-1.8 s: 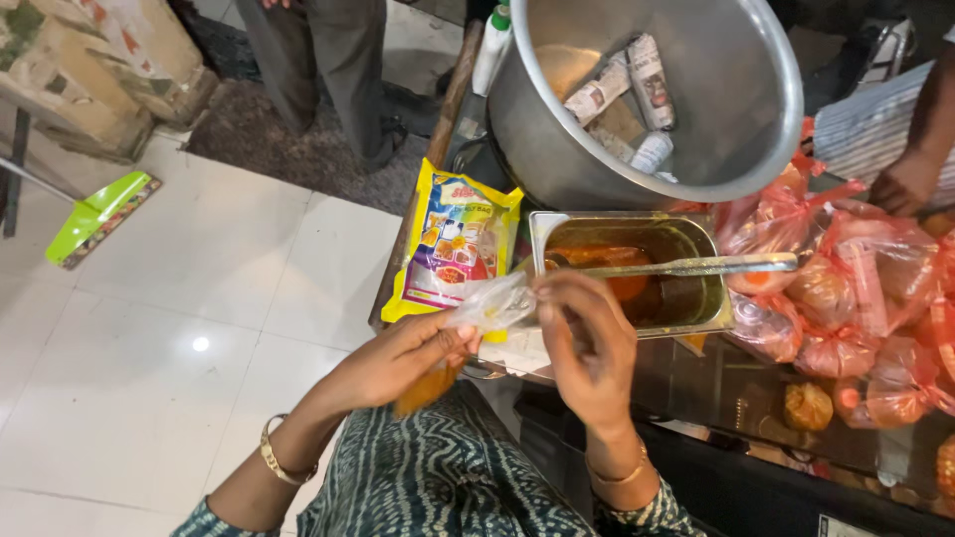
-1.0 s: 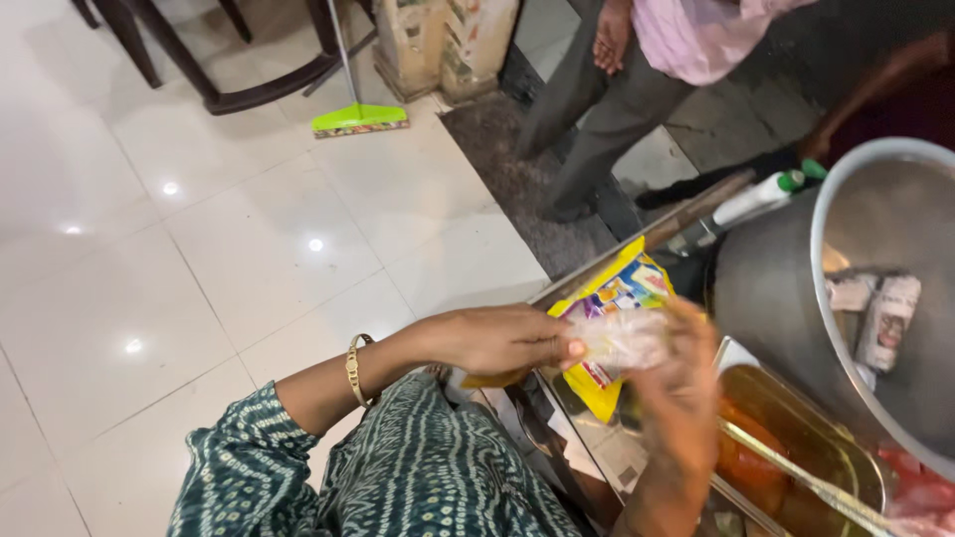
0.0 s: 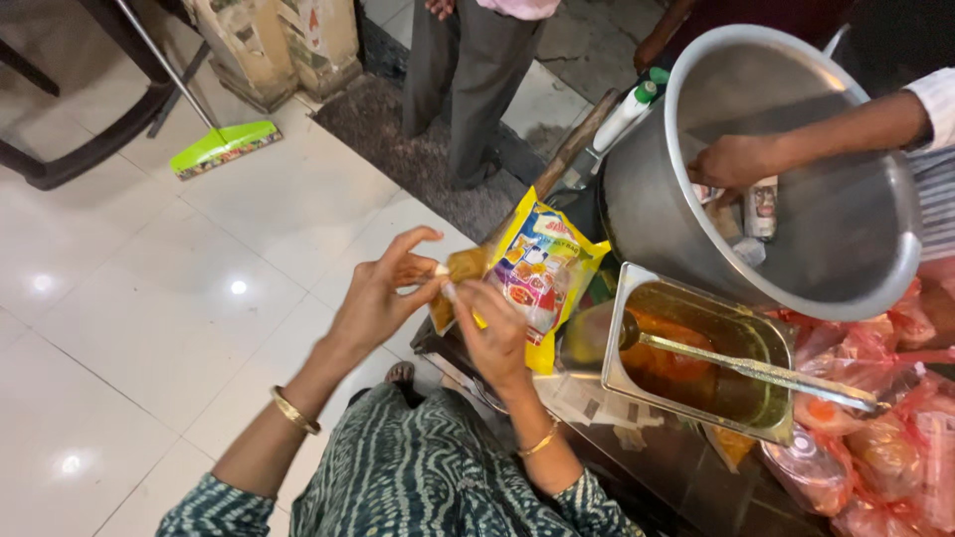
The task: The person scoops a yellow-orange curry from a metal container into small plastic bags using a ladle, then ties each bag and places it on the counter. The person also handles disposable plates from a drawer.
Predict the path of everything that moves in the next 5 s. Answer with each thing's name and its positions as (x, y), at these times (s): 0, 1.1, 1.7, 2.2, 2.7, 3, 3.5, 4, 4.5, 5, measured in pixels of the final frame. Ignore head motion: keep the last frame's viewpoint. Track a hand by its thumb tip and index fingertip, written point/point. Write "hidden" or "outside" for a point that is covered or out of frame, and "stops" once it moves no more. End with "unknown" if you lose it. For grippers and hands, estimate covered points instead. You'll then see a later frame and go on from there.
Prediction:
small plastic bag of curry: (457, 283) (516, 332) (573, 498) (649, 511) (793, 535) stops
small tied bag of curry: (730, 445) (730, 445) (730, 445) (730, 445) (749, 439) (772, 475) (769, 492) stops
small clear plastic bag: hidden hidden hidden hidden hidden hidden hidden (563, 251) (498, 286) (467, 339)
left hand: (443, 284)/(437, 235) (525, 324)/(513, 296) (566, 462)/(599, 420) (622, 520)/(666, 471) (568, 461)/(594, 430) (548, 438)/(570, 405) (517, 278)/(530, 264) (553, 269)/(553, 265) (447, 285)/(465, 282) (456, 356)/(484, 307)
right hand: (462, 300)/(464, 291) (533, 336)/(550, 327) (605, 499)/(611, 476) outside (731, 443)/(763, 451) (782, 491)/(782, 497) (677, 459)/(706, 471) (526, 412)/(528, 404) (525, 326)/(522, 306) (479, 360)/(473, 329)

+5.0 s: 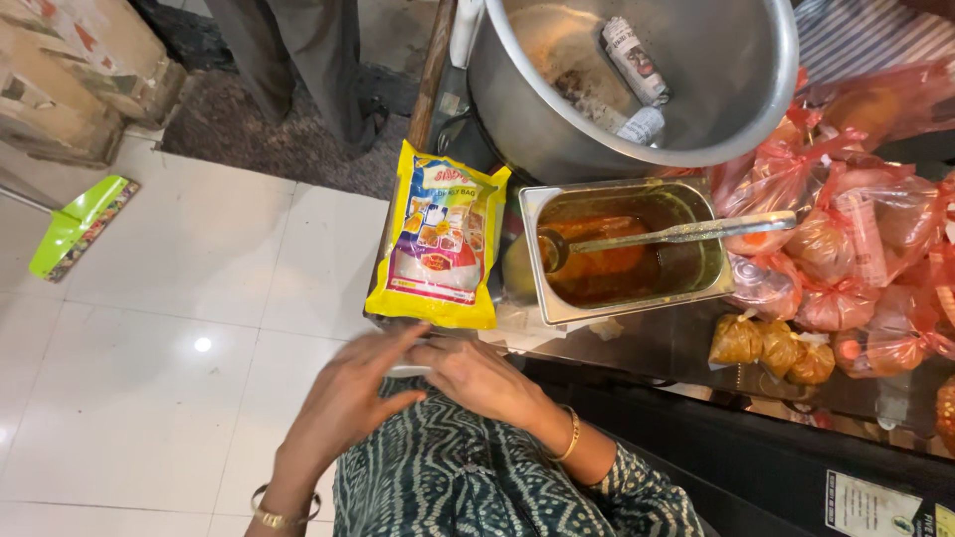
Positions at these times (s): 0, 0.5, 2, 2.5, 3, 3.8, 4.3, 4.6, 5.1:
small clear plastic bag: (409, 365) (432, 352) (434, 376) (447, 371) (419, 305) (425, 318) (443, 332) (429, 329) (440, 347)
left hand: (408, 387)/(409, 326) (418, 368)/(407, 335) (413, 409)/(410, 392) (411, 403)/(415, 373) (403, 352)/(411, 349) (438, 370)/(454, 348) (428, 358)/(449, 332) (457, 364)/(471, 347) (392, 358)/(426, 321)
right hand: (431, 378)/(409, 355) (449, 323)/(448, 308) (458, 376)/(457, 357) (499, 338)/(491, 320) (469, 341)/(464, 324) (427, 362)/(417, 339) (427, 357)/(418, 340) (431, 351)/(423, 337) (554, 351)/(547, 340)

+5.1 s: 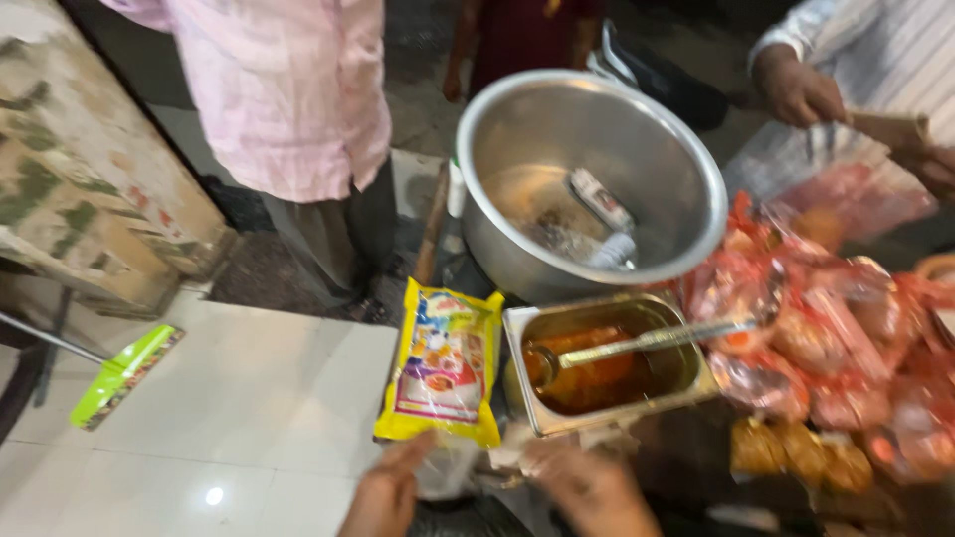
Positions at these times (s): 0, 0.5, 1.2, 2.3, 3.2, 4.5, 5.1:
small clear plastic bag: (446, 464) (458, 369) (492, 353) (503, 356) (494, 348) (508, 357) (504, 346)
long steel ladle: (642, 343) (630, 323) (634, 368) (671, 367) (664, 395) (680, 403) (677, 406)
left hand: (401, 480)/(431, 437) (436, 388)/(441, 335) (470, 383)/(472, 328) (477, 380)/(487, 330) (486, 376)/(479, 316) (504, 393)/(490, 316) (502, 384)/(492, 306)
right hand: (554, 457)/(546, 446) (729, 304)/(747, 282) (675, 440)/(670, 417) (760, 348)/(749, 356) (708, 509)/(705, 487) (763, 448)/(740, 440) (784, 434)/(757, 433)

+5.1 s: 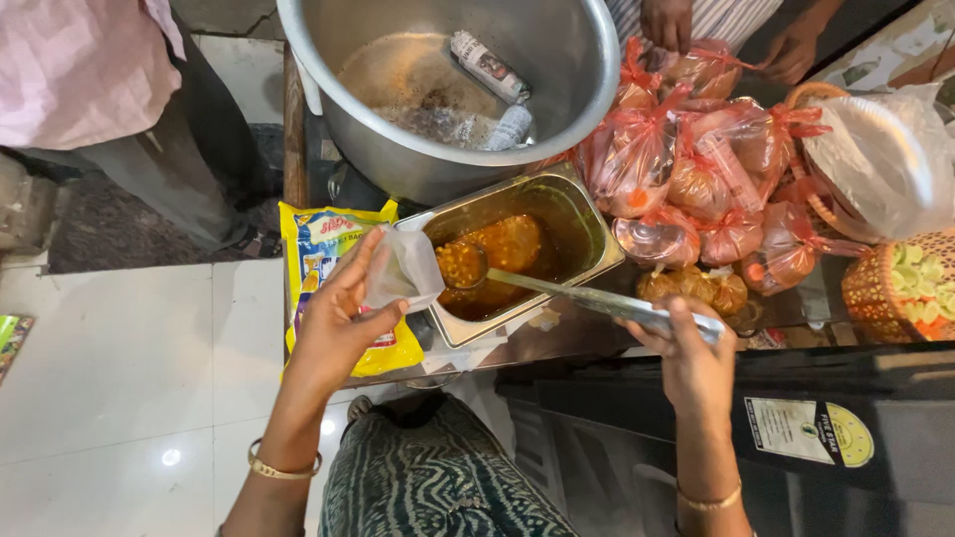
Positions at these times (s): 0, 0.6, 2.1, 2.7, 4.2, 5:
small clear plastic bag: (401, 268) (476, 229) (496, 218) (443, 224) (455, 233) (409, 277)
long steel ladle: (582, 295) (699, 324) (754, 325) (531, 313) (600, 321) (527, 221)
left hand: (406, 309)/(380, 227) (475, 256)/(469, 179) (490, 242)/(478, 177) (439, 250)/(419, 179) (453, 266)/(430, 192) (372, 297)/(373, 250)
right hand: (681, 300)/(659, 304) (872, 396)/(835, 411) (885, 403)/(853, 401) (557, 375)/(552, 355) (729, 448)/(723, 441) (685, 338)/(755, 319)

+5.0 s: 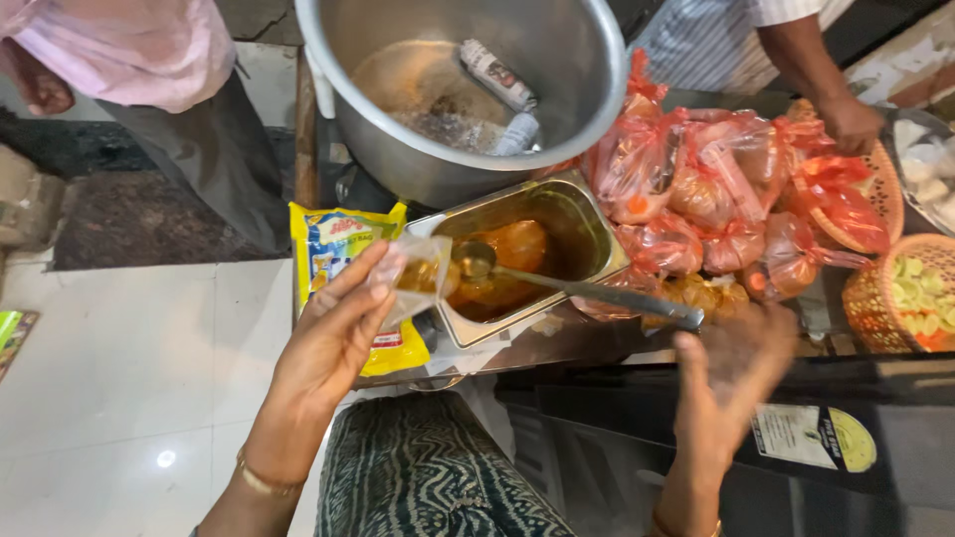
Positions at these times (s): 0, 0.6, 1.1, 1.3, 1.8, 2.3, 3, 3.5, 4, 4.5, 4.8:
small clear plastic bag: (416, 276) (366, 348) (364, 373) (364, 367) (404, 422) (373, 386) (325, 442) (331, 335) (343, 376) (355, 431) (355, 436)
left hand: (380, 294)/(382, 249) (342, 357)/(345, 336) (330, 362)/(337, 351) (356, 388)/(356, 364) (398, 422)/(412, 385) (370, 404)/(369, 380) (302, 432)/(275, 335) (306, 350)/(252, 322) (322, 380)/(288, 363) (343, 411)/(314, 388) (339, 405)/(319, 376)
right hand: (686, 344)/(753, 327) (374, 339)/(371, 337) (399, 346)/(388, 345) (367, 415)/(363, 364) (427, 403)/(430, 388) (421, 376)/(417, 368) (390, 367)/(386, 354) (322, 373)/(316, 358) (350, 362)/(343, 344) (360, 404)/(356, 380) (374, 427)/(385, 406)

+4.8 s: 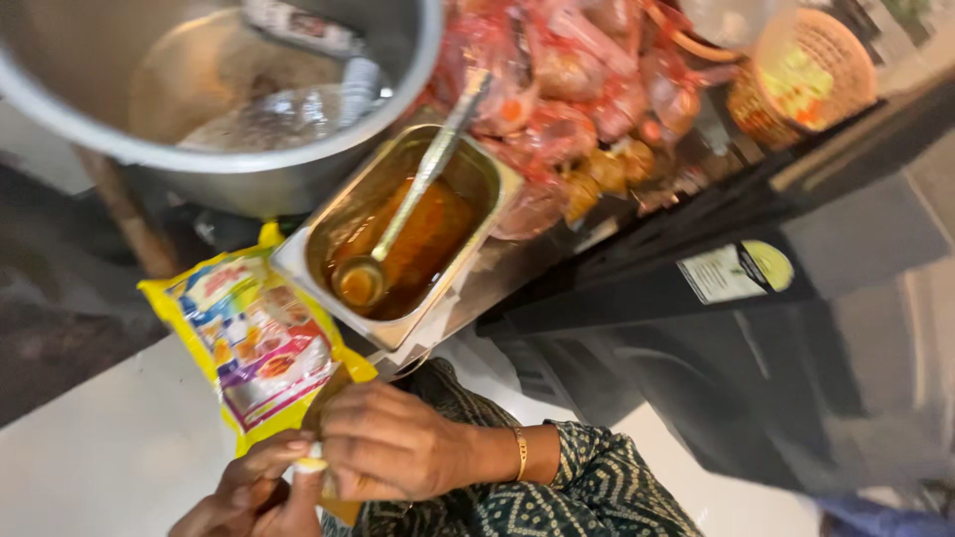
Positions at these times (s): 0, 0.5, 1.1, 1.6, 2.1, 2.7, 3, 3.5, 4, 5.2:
small clear plastic bag: (331, 474) (436, 467) (541, 378) (627, 169) (604, 172) (590, 194) (590, 194) (590, 194) hidden hidden
empty clear plastic bag: hidden hidden hidden hidden hidden hidden hidden hidden (254, 334) (211, 418)
yellow printed packet of bags: (254, 343) (254, 343) (254, 343) (254, 343) (254, 343) (272, 344) (267, 348) (274, 342) (262, 341) (279, 336)
left hand: (302, 451)/(267, 435) (441, 451)/(413, 374) (535, 366)/(524, 307) (505, 395)/(513, 344) (213, 383)/(195, 365) (256, 395)/(215, 367) (241, 407)/(213, 382) (279, 392)/(242, 362) (287, 387)/(244, 359) (168, 441)/(189, 414)
right hand: (331, 473)/(329, 450) (479, 457)/(463, 432) (585, 320)/(583, 308) (633, 167)/(649, 163) (609, 161)/(623, 152) (304, 332)/(273, 316) (292, 325)/(271, 310) (305, 319)/(285, 303) (296, 304)/(293, 298) (270, 340)/(271, 314)

